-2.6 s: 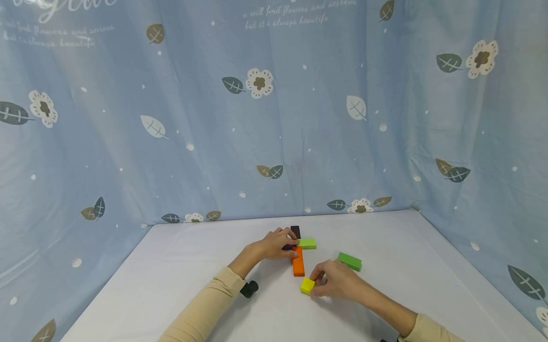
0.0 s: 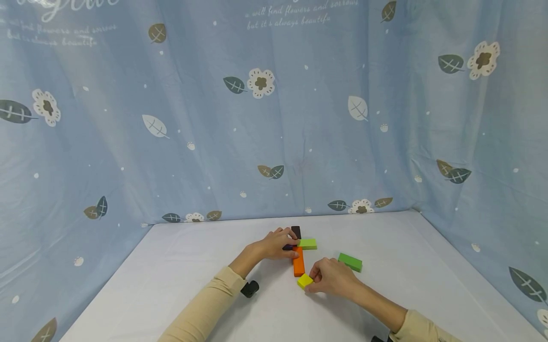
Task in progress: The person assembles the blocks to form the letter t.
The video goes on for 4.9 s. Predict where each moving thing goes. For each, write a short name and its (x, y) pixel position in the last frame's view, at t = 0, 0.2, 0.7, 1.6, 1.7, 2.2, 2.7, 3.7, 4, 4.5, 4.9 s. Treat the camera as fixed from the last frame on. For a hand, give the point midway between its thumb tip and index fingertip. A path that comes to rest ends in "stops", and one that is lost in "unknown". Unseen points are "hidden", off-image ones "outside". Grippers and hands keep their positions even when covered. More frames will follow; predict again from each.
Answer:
right hand: (308, 291) (307, 290) (313, 284) (333, 271) (335, 269) (342, 266) (345, 265) stops

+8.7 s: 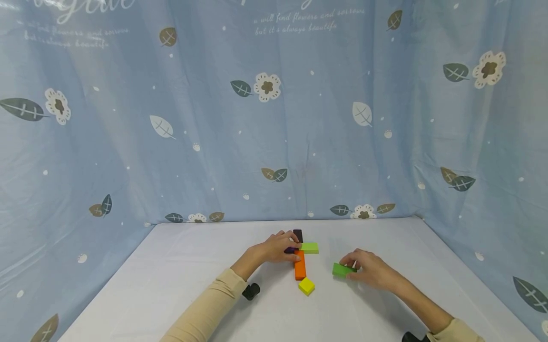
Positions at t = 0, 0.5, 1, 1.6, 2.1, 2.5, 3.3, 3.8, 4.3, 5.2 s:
darker green rectangular block: (344, 272) (342, 276) (339, 280) (336, 284) (332, 289) (330, 292) stops
right hand: (343, 276) (341, 280) (338, 284) (334, 288) (331, 293) (329, 296) stops

